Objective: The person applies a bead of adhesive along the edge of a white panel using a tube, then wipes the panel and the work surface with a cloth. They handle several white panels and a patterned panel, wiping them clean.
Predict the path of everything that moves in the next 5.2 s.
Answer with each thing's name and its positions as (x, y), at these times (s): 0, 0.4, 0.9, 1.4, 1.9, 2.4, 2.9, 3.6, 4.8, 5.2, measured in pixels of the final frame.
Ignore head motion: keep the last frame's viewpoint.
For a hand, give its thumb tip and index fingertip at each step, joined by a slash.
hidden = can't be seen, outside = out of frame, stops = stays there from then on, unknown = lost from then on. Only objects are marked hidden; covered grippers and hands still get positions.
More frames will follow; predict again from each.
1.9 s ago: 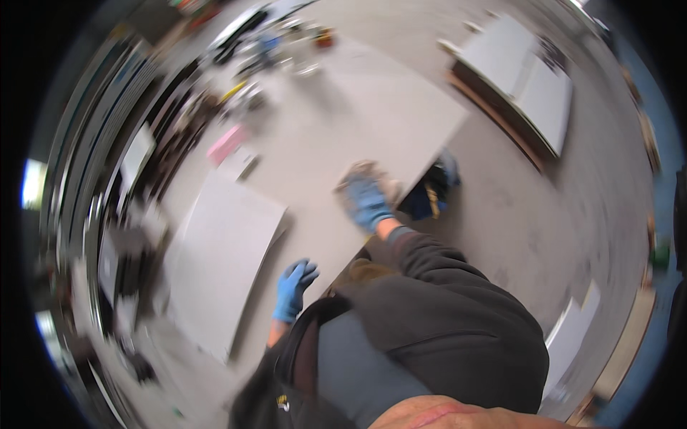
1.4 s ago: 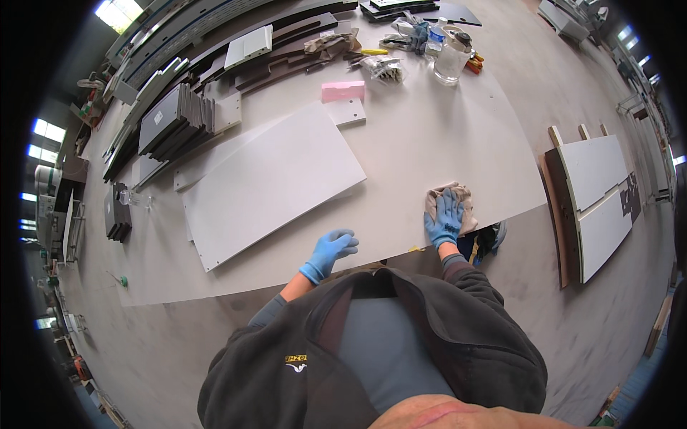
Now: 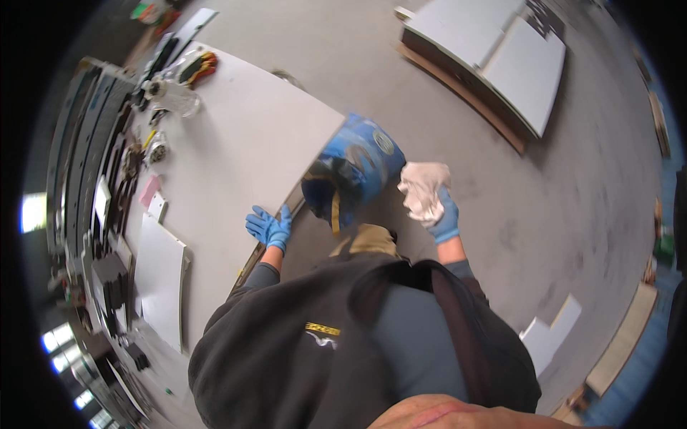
beige wiping cloth: (423, 191) (434, 110) (414, 41) outside outside outside (172, 36) (165, 52) (161, 29) (162, 22)
black marble-patterned panel with broad white vein: hidden hidden hidden hidden hidden hidden hidden (163, 57) (145, 56) (145, 44)
black marble-patterned panel with white patches: (161, 56) (161, 56) (161, 56) (161, 56) (161, 56) (161, 56) (153, 64) (158, 74) (158, 70) (147, 53)
left hand: (287, 209)/(254, 206) (291, 226)/(252, 218) (313, 90)/(310, 100) (283, 35)/(284, 40) (213, 17)/(206, 27) (177, 44)/(183, 44) (169, 54)/(180, 56) (178, 56)/(186, 64) (175, 56)/(180, 61) (151, 31)/(151, 40)
right hand: (443, 184)/(423, 179) (448, 98)/(426, 102) (418, 33)/(409, 38) outside outside outside (165, 36)/(167, 41) (165, 52)/(167, 54) (157, 33)/(158, 38) (157, 26)/(159, 29)

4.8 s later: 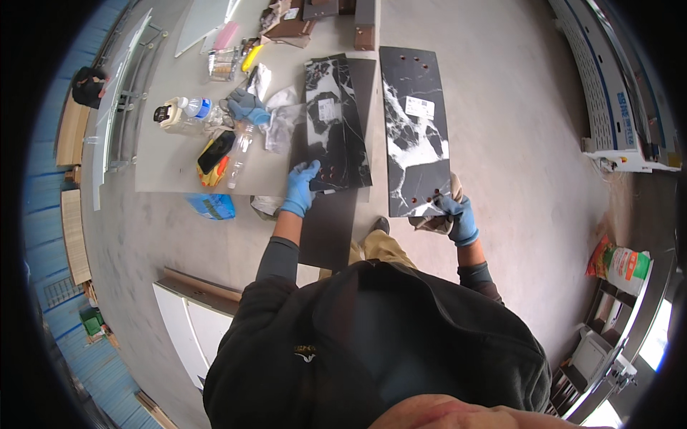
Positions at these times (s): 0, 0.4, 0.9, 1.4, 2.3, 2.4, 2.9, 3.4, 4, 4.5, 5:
beige wiping cloth: (442, 210) (427, 225) (369, 230) (317, 300) (288, 315) (290, 313) (314, 349) (360, 280) (278, 365) (260, 361) (252, 333)
black marble-patterned panel with broad white vein: (415, 131) (385, 146) (388, 210) (338, 297) (307, 291) (310, 285) (286, 303) (270, 279) (230, 329) (239, 273) (288, 302)
left hand: (318, 162)/(313, 161) (377, 183)/(379, 163) (359, 273)/(373, 240) (327, 348)/(335, 317) (275, 320)/(294, 291) (256, 308)/(284, 277) (244, 298)/(303, 321) (250, 302)/(258, 269) (258, 351)/(282, 320) (244, 310)/(264, 289) (254, 311)/(273, 292)
right hand: (441, 197)/(434, 185) (430, 211)/(421, 204) (358, 267)/(340, 236) (318, 317)/(292, 302) (283, 334)/(241, 326) (295, 337)/(256, 330) (329, 376)/(307, 369) (380, 277)/(347, 264) (288, 378)/(265, 378) (277, 383)/(244, 385) (267, 348)/(229, 351)

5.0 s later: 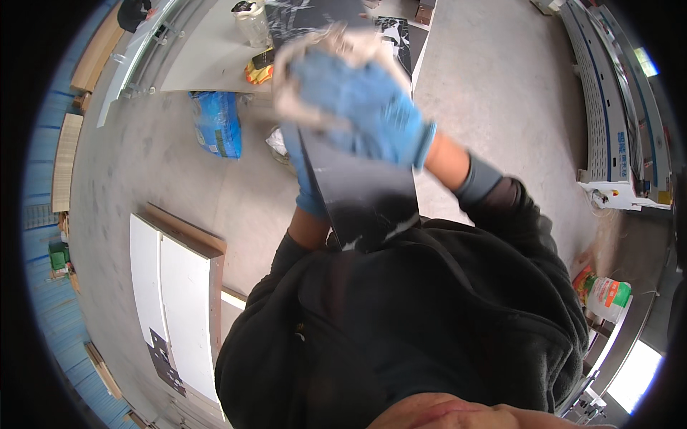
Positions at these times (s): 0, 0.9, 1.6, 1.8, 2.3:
beige wiping cloth: (338, 77) (350, 172) (362, 106) (320, 182) (265, 305)
black marble-patterned panel with broad white vein: (346, 120) (328, 125) (343, 132) (354, 153) (205, 281)
left hand: (304, 122)/(333, 109) (300, 134)/(351, 114) (292, 126)/(306, 90) (285, 147)/(290, 110) (241, 311)/(239, 279)
right hand: (323, 129)/(291, 98) (353, 213)/(326, 193) (365, 151)/(347, 112) (337, 76)/(305, 42) (293, 334)/(262, 338)

